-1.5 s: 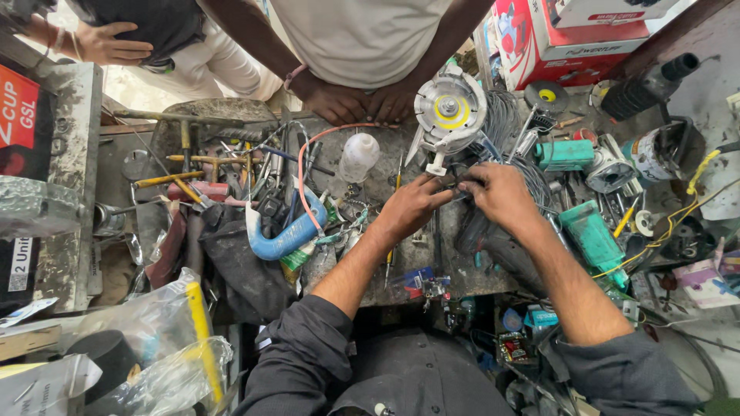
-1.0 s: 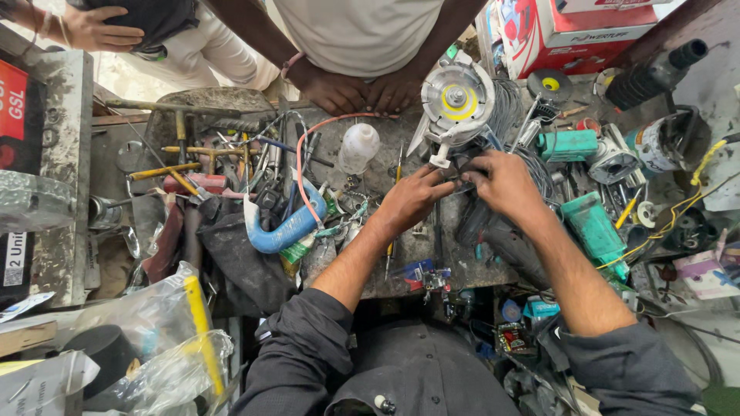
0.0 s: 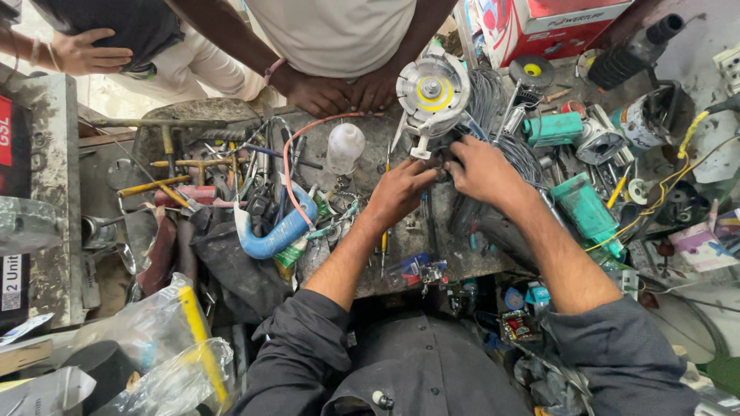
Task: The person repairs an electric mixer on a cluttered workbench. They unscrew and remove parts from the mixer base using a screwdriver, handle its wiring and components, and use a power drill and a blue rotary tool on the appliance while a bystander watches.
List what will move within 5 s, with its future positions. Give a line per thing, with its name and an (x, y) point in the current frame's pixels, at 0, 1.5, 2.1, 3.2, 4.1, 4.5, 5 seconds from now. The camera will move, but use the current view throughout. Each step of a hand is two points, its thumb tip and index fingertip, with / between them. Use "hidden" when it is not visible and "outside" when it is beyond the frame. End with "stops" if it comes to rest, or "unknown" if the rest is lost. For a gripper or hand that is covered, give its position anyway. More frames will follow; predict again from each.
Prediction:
blue and silver circular tile cutter: (436, 110) (433, 113) (441, 118) (461, 116) (501, 113) (502, 110) (506, 108)
left hand: (422, 187)/(434, 175) (420, 190)/(427, 177) (421, 194)/(426, 184) (463, 194)/(460, 178) (499, 185)/(495, 174) (501, 180)/(496, 170) (493, 186)/(501, 168)
right hand: (448, 166)/(455, 158) (447, 170)/(449, 163) (451, 174)/(456, 167) (472, 171)/(476, 162) (514, 183)/(514, 169) (516, 178)/(518, 165) (520, 176)/(522, 160)

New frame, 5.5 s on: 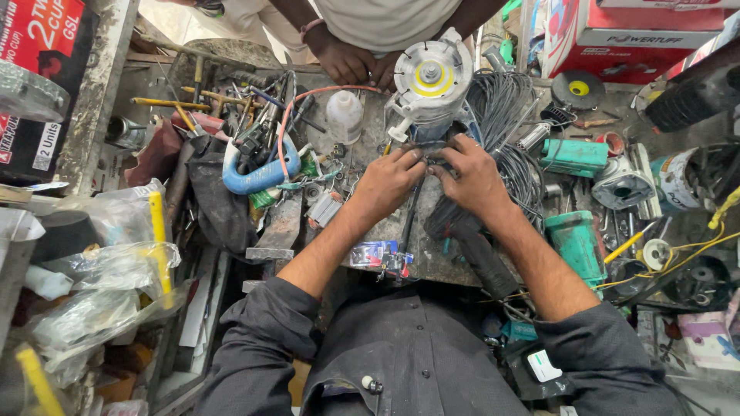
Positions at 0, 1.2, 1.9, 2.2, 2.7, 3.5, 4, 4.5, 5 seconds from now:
blue and silver circular tile cutter: (432, 97) (418, 98) (404, 98) (395, 101) (382, 105) (377, 96) stops
grey cordless drill: (456, 216) (456, 216) (456, 216) (456, 216) (453, 208) (602, 200) (605, 164) (593, 166) (595, 166)
left hand: (412, 179)/(419, 166) (409, 182)/(408, 166) (385, 177)/(395, 160) (369, 176)/(383, 159) (360, 178)/(373, 164) (363, 169)/(368, 155) stops
right hand: (433, 172)/(437, 155) (421, 171)/(426, 155) (404, 169)/(409, 153) (410, 199)/(423, 178) (420, 245)/(440, 192) (547, 230)/(538, 189) (562, 212)/(546, 177) (537, 208)/(519, 167) (543, 214)/(524, 175)

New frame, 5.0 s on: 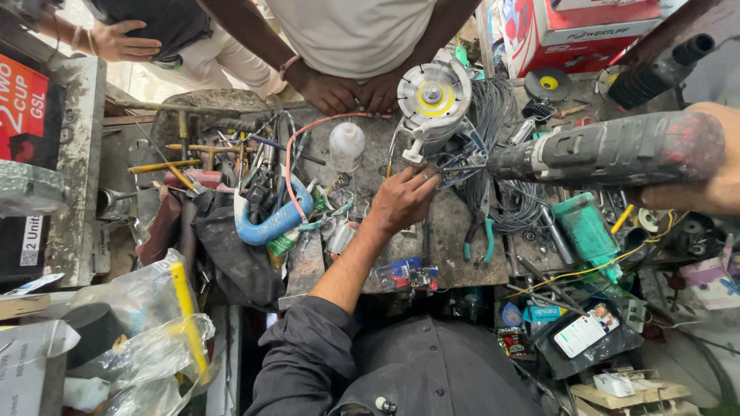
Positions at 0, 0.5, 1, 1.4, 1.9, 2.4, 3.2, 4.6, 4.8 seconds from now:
grey cordless drill: (615, 150) (613, 151) (596, 128) (572, 105) (564, 71) (546, 81) (533, 93) (504, 212) (501, 214)
right hand: (643, 209)/(610, 175) (640, 211)/(591, 163) (636, 180)/(569, 142) (618, 154)/(570, 130) (613, 122)/(569, 102) (623, 126)/(577, 104) (614, 130)/(569, 103) (526, 232)/(527, 196) (516, 244)/(523, 198)

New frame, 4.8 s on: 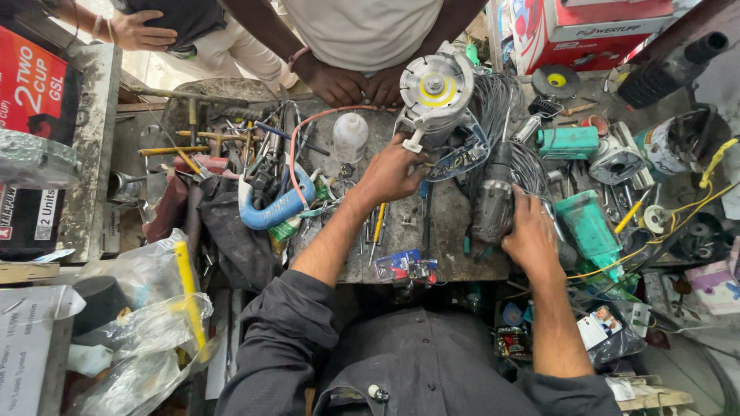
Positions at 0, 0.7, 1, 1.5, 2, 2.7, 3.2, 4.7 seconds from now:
grey cordless drill: (495, 203) (485, 218) stops
left hand: (424, 174)/(428, 162) (419, 171)/(424, 159) (417, 168)/(419, 156) (397, 192)/(409, 180) (404, 178)/(401, 171) (412, 171)/(407, 165) (407, 171)/(404, 164) (410, 186)/(406, 177)
right hand: (509, 233)/(516, 187) (441, 177)/(457, 147) (439, 174)/(455, 145) (428, 178)/(444, 149) (435, 182)/(453, 155) (438, 179)/(453, 148) (433, 181)/(448, 154) (430, 183)/(439, 166)

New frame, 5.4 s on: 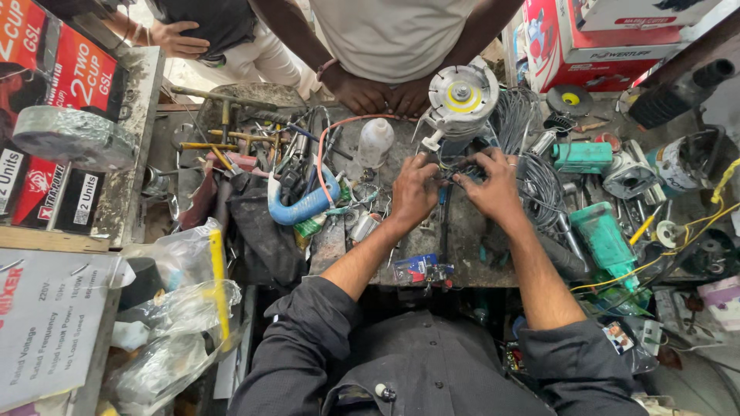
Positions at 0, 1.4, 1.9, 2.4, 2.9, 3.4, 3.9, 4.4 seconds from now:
blue and silver circular tile cutter: (461, 119) (456, 121) (450, 122) (448, 116) (445, 115) (438, 113) (437, 115) (449, 116)
grey cordless drill: (505, 230) (505, 230) (505, 230) (505, 230) (505, 230) (505, 230) (505, 230) (498, 212)
left hand: (441, 181)/(436, 177) (434, 185)/(426, 176) (425, 184)/(421, 175) (416, 170)/(418, 162) (419, 176)/(421, 167) (414, 181)/(413, 162) (421, 182)/(412, 160) (434, 177)/(423, 165)
right hand: (457, 179)/(464, 163) (449, 179)/(460, 164) (423, 209)/(426, 201) (408, 180)/(411, 173) (451, 180)/(450, 173) (424, 173)/(427, 165) (430, 174)/(436, 163) (510, 240)/(515, 202)

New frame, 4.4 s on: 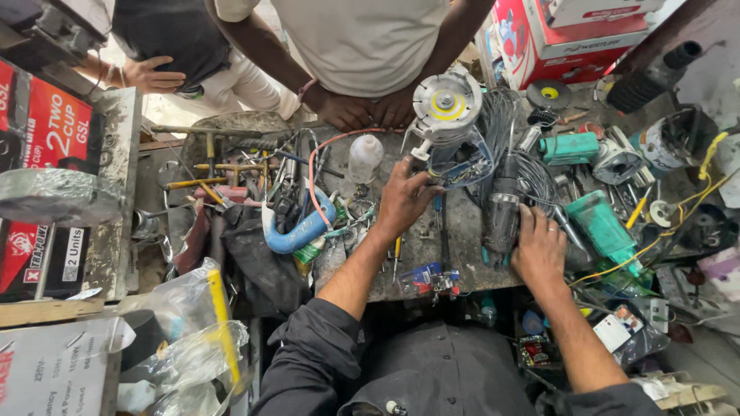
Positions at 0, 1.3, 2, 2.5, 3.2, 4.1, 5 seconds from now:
blue and silver circular tile cutter: (450, 128) (429, 129) (429, 124) (433, 126) (453, 160) (507, 169) (487, 143)
grey cordless drill: (503, 214) (577, 217) (569, 199) (523, 123) (498, 162) (570, 299) (576, 281)
left hand: (442, 191)/(429, 180) (420, 191)/(415, 173) (423, 190)/(415, 171) (422, 194)/(419, 173) (423, 204)/(429, 200) (462, 206)/(464, 178) (456, 193)/(436, 168)
right hand: (524, 244)/(525, 205) (583, 268)/(572, 241) (578, 247)/(559, 214) (551, 168)/(512, 131) (542, 197)/(479, 159) (558, 325)/(571, 294) (568, 313)/(579, 253)

